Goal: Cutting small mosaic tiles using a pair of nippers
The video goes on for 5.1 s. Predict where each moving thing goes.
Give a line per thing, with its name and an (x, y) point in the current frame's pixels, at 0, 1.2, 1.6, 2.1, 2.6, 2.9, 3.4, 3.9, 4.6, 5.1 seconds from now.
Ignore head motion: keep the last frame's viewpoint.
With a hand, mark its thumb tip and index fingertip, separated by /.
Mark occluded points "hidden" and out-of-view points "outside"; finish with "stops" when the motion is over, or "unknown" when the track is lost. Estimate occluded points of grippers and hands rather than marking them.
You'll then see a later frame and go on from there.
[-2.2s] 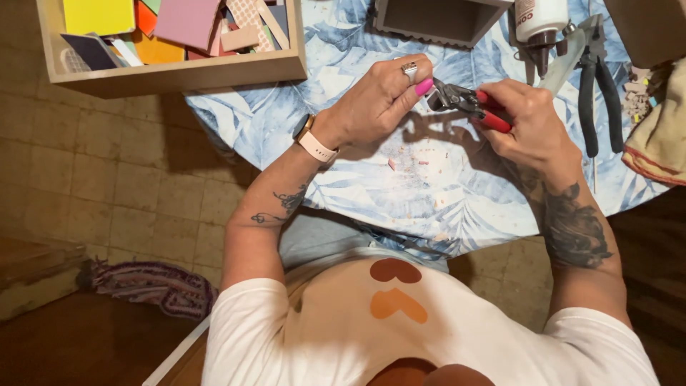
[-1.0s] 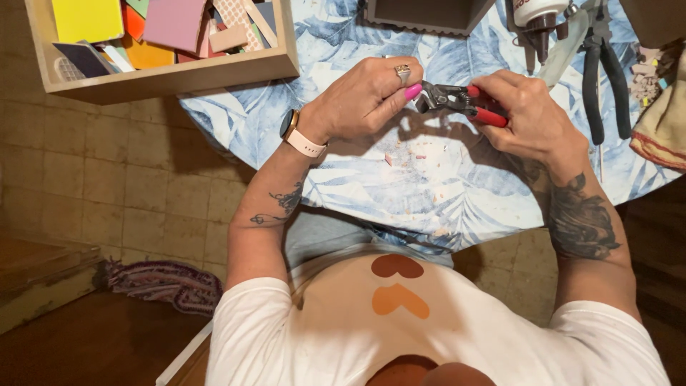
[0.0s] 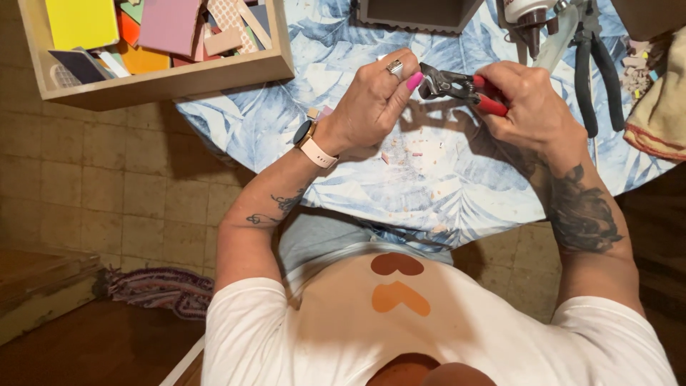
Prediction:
small lilac mosaic tile piece: (424, 80) (424, 79) (423, 77) (421, 78) (422, 81) (417, 85) (414, 93) (414, 95) (422, 78) (418, 87)
right hand: (489, 106)/(481, 87) (484, 112)/(475, 76) (484, 111)/(472, 76) (484, 113)/(473, 78) (484, 110)/(478, 89) (486, 111)/(480, 93) (484, 125)/(465, 82) (483, 127)/(465, 83) (482, 110)/(478, 89) (483, 119)/(468, 81)

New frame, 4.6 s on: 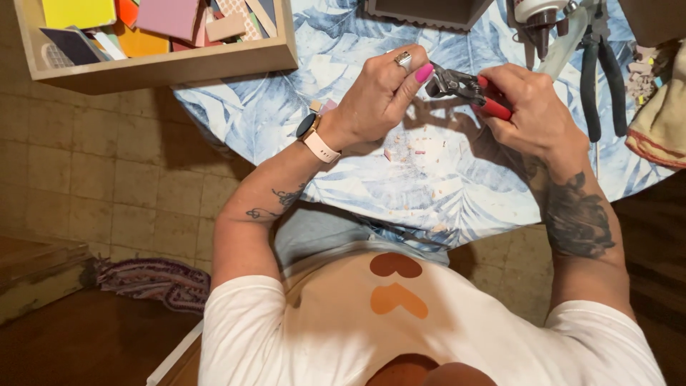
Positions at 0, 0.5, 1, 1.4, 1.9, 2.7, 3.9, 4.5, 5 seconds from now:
small lilac mosaic tile piece: (431, 73) (426, 82) (425, 93) (434, 75) (435, 74) (432, 75) (427, 88) (433, 75) (433, 76)
left hand: (424, 67)/(406, 85) (423, 75)/(404, 91) (424, 85)/(401, 95) (428, 74)/(411, 87) (428, 70)/(407, 87) (426, 69)/(406, 87) (422, 79)/(396, 91) (427, 69)/(408, 84) (428, 70)/(407, 86)
right hand: (487, 108)/(483, 87) (487, 117)/(474, 78) (487, 123)/(473, 79) (488, 114)/(481, 86) (492, 115)/(481, 78) (494, 113)/(483, 81) (487, 120)/(475, 79) (489, 113)/(479, 79) (486, 114)/(479, 77)

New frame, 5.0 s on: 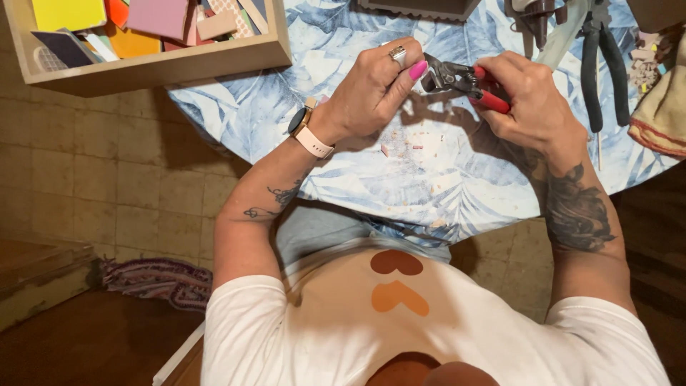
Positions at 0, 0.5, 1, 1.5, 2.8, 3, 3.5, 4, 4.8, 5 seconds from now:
left hand: (421, 64)/(400, 81) (423, 66)/(406, 82) (420, 67)/(405, 83) (420, 71)/(406, 85) (414, 60)/(415, 73) (415, 60)/(413, 76) (418, 62)/(403, 78) (416, 59)/(410, 81) (419, 65)/(411, 108) (417, 58)/(410, 85)
right hand: (484, 107)/(476, 69) (487, 108)/(476, 73) (487, 109)/(475, 71) (490, 107)/(480, 83) (479, 104)/(474, 71) (482, 103)/(478, 78) (476, 104)/(472, 69) (477, 109)/(472, 74) (481, 104)/(474, 82) (478, 103)/(471, 73)

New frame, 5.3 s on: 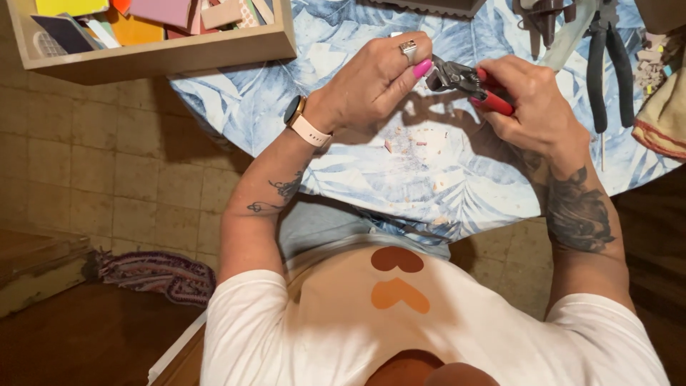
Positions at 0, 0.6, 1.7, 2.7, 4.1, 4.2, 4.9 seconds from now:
right hand: (488, 108)/(476, 70) (487, 102)/(481, 73) (500, 104)/(494, 87) (499, 106)/(487, 70) stops

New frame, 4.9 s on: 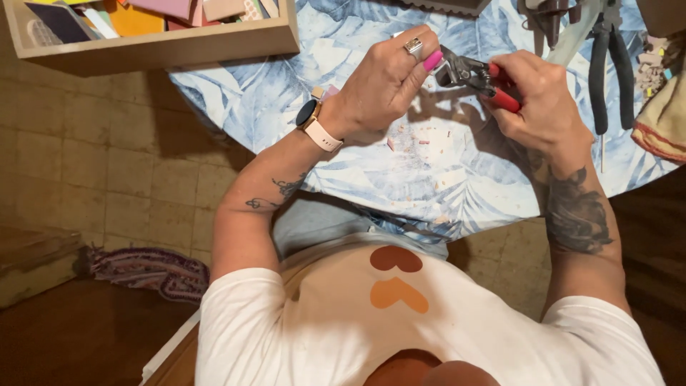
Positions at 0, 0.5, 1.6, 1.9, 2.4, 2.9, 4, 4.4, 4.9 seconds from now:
small lilac mosaic tile piece: (442, 62) (444, 63) (445, 67) (444, 65) (439, 76) stops
left hand: (435, 58)/(424, 71) (439, 56)/(424, 72) (438, 60)/(414, 83) (436, 63)/(419, 79) (435, 67)/(416, 80) (439, 62)/(419, 77) (436, 62)/(410, 86) (437, 65)/(419, 80) (438, 64)/(422, 79)
right hand: (497, 102)/(489, 71) (492, 103)/(487, 67) (502, 103)/(495, 78) (502, 104)/(493, 70) (496, 115)/(483, 69) (493, 103)/(488, 71) (506, 107)/(498, 87) (494, 106)/(486, 70) (494, 107)/(489, 77)

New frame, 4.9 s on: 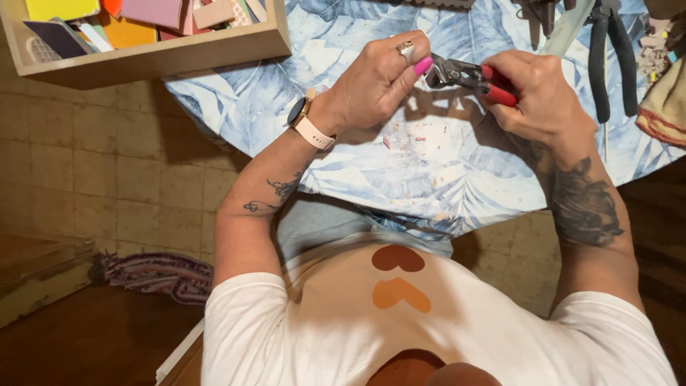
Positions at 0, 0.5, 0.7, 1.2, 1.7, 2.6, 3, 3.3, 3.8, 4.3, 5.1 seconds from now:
red-handled tile nippers: (473, 77) (470, 76) (470, 77) (473, 77) (470, 76) (472, 74) (469, 79) (469, 82) (465, 85) (471, 86) (482, 63)
small lilac mosaic tile piece: (431, 68) (428, 69) (429, 69) (430, 68) (430, 67) (430, 64) (427, 72) (427, 78) (424, 82) (426, 83) (409, 39)
left hand: (427, 61)/(412, 76) (423, 61)/(406, 75) (426, 61)/(411, 75) (425, 60)/(411, 75) (426, 59)/(412, 75) (425, 57)/(412, 74) (423, 64)/(397, 77) (423, 69)/(393, 82) (423, 74)/(404, 83) (424, 74)/(396, 86) (408, 30)/(418, 31)
right hand: (490, 100)/(485, 70) (492, 107)/(477, 59) (492, 106)/(477, 61) (495, 100)/(489, 77) (492, 103)/(479, 64) (493, 100)/(483, 73) (491, 105)/(477, 63) (492, 110)/(477, 65) (491, 110)/(474, 68) (497, 107)/(483, 78) (498, 89)/(496, 56)

